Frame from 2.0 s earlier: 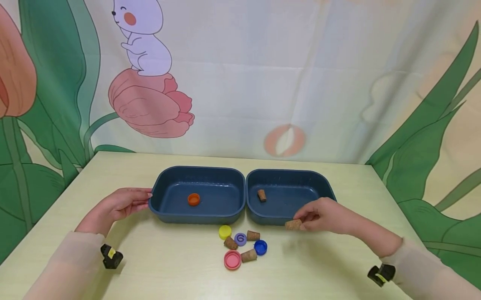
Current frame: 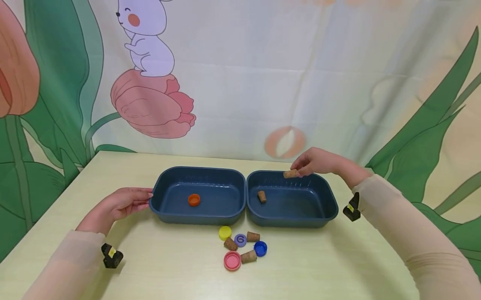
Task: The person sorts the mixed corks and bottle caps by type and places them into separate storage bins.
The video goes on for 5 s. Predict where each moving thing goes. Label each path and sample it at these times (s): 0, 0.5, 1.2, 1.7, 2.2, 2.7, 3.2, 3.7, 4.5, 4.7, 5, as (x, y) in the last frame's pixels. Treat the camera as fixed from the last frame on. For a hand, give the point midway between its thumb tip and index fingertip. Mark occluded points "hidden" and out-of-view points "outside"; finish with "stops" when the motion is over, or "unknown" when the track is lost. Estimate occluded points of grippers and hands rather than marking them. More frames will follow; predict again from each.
light brown cork: (291, 174) (284, 179) (278, 185) (275, 188) (274, 188) (273, 191) stops
right hand: (283, 170) (277, 174) (271, 179) (269, 181) (268, 182) (266, 185) (266, 187) (266, 186) (271, 173) (274, 167) (279, 169)

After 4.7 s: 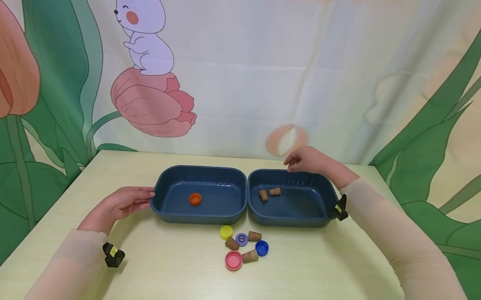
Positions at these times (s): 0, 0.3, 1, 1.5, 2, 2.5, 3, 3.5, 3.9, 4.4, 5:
blue bottle cap: (262, 248) (262, 248) (262, 248) (262, 248) (262, 248) (263, 248) (264, 248) (270, 240) (270, 226) (266, 202) (255, 177)
right hand: (276, 166) (280, 168) (278, 207) (263, 232) (256, 238) (256, 238) (257, 237) (262, 232) (264, 219) (259, 198) (250, 175)

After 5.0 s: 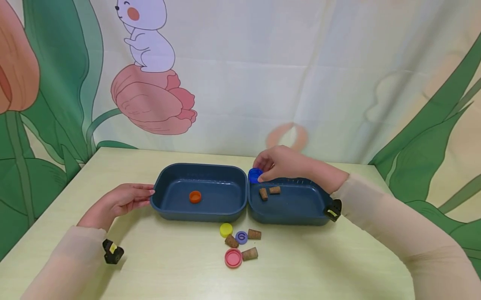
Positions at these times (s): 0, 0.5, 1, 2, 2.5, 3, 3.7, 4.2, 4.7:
blue bottle cap: (256, 176) (241, 168) (227, 163) (210, 170) (208, 177) (205, 180) (206, 189) (206, 192) (205, 194)
right hand: (250, 173) (237, 166) (225, 161) (209, 167) (207, 173) (205, 175) (206, 183) (206, 186) (205, 188)

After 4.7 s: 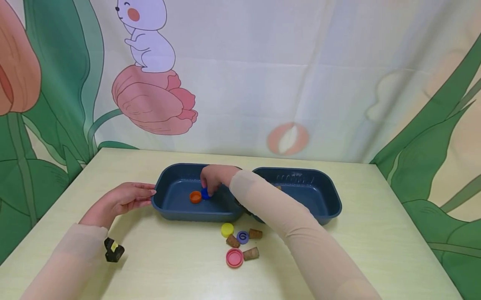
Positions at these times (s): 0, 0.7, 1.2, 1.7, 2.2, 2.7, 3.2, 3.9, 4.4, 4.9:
right hand: (206, 188) (206, 185) (210, 173) (213, 170) (226, 173) (241, 190) (250, 209) (253, 222) (253, 225) (253, 227)

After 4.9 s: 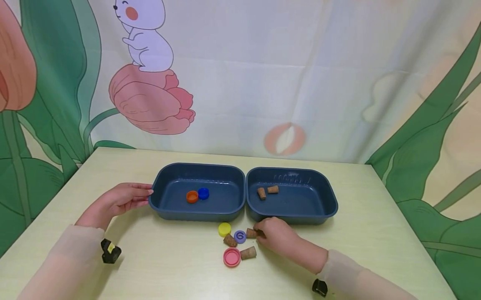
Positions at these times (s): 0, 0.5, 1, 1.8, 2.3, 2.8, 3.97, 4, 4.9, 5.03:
brown cork: (253, 233) (252, 233) (255, 235) (275, 233) (285, 218) (287, 207) (282, 187) (281, 186) (275, 190) (275, 192)
right hand: (250, 226) (250, 227) (252, 226) (267, 225) (277, 211) (281, 201) (274, 181) (273, 181) (267, 184) (267, 185)

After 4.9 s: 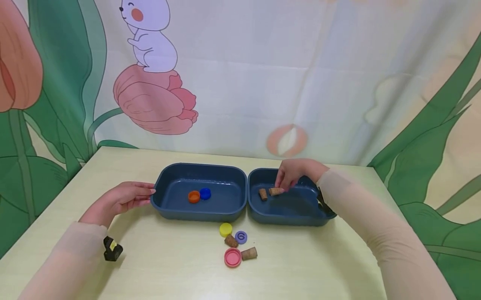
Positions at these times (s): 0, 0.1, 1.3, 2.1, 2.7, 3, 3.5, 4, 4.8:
brown cork: (277, 191) (277, 193) (275, 201) stops
right hand: (269, 185) (269, 186) (268, 194) (268, 194) (270, 192) (270, 178) (276, 184) (263, 218) (247, 240)

